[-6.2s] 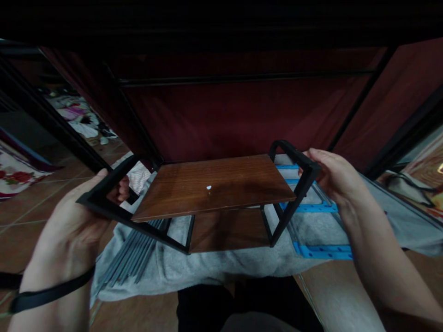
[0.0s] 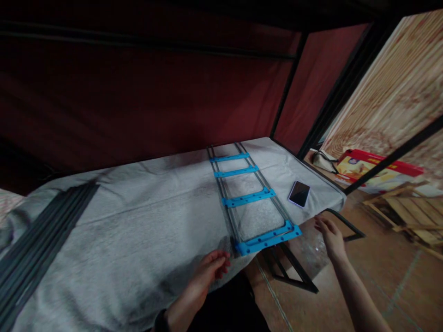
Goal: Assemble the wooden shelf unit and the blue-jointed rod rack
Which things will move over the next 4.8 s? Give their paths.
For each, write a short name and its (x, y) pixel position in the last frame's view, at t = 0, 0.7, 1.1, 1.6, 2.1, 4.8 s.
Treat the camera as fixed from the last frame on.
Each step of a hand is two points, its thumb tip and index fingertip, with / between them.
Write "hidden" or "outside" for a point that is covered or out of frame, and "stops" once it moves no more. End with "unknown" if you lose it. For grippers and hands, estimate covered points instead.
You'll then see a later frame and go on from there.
ladder-like rod frame with blue joints: (248, 196) (244, 200) (240, 205) (175, 218) (142, 236) (158, 236)
left hand: (231, 260)/(232, 260) (229, 249)/(228, 243) (224, 253)/(223, 246) (152, 277)/(156, 272) (102, 306)/(110, 297) (108, 305)/(111, 303)
right hand: (319, 221)/(316, 218) (288, 221)/(291, 225) (284, 226)/(287, 231) (223, 236)/(227, 239) (190, 256)/(193, 259) unknown

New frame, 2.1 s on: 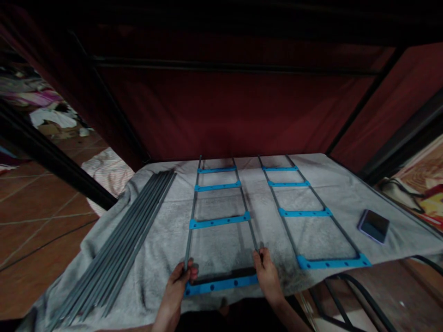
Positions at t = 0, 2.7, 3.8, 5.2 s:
gray metal rod: hidden hidden (144, 240) (305, 183)
left hand: (194, 269)/(193, 264) (189, 270)/(188, 269) (136, 263)/(137, 252) (183, 235)/(186, 229)

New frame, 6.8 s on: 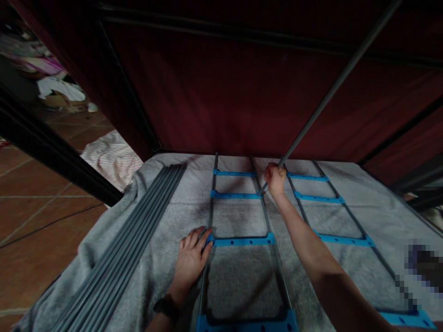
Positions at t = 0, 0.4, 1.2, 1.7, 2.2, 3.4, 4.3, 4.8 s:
gray metal rod: (313, 118) (304, 116) (296, 122) (300, 119) (306, 113) (305, 116) stops
left hand: (209, 244)/(211, 230) (209, 244)/(211, 231) (208, 245)/(213, 231) (208, 245)/(213, 230) (210, 244)/(213, 231) (211, 245)/(211, 230) (200, 245)/(204, 238) (207, 252)/(208, 244)
right hand: (268, 164)/(273, 175) (267, 163)/(272, 172) (265, 162)/(272, 171) (267, 162)/(273, 171) (268, 162)/(272, 171) (271, 231)/(269, 225) (270, 232)/(268, 223) (269, 230)/(265, 224)

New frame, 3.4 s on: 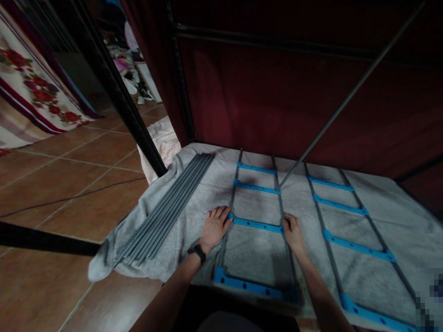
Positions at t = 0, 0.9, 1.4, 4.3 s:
ladder-like rod frame with blue joints: (257, 225) (253, 224) (251, 223) (197, 169)
left hand: (231, 220)/(231, 209) (222, 218)/(225, 214) (226, 225)/(228, 219) (264, 193)/(261, 179)
right hand: (284, 222)/(284, 217) (284, 222)/(282, 215) (283, 221)/(280, 215) (377, 266)/(367, 254)

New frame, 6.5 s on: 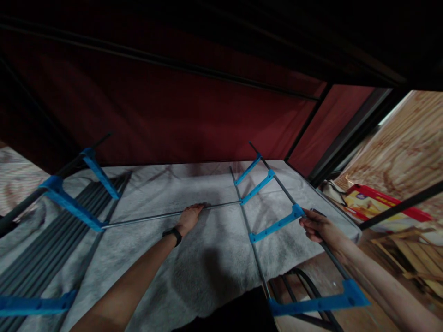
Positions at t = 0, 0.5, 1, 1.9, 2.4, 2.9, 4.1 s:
ladder-like rod frame with blue joints: (277, 226) (271, 226) (267, 224) (268, 227) (271, 233) (267, 235) (264, 241)
left hand: (195, 214)/(207, 206) (195, 215)/(205, 208) (207, 211)/(213, 203) (241, 205)/(243, 202) (236, 207)/(239, 202) (223, 208)/(225, 207) (219, 211)/(222, 212)
right hand: (300, 221)/(294, 209) (290, 222)/(288, 214) (287, 216)/(283, 215) (271, 207)/(269, 204) (241, 207)/(241, 204) (239, 205)/(241, 205) (238, 207)/(240, 209)

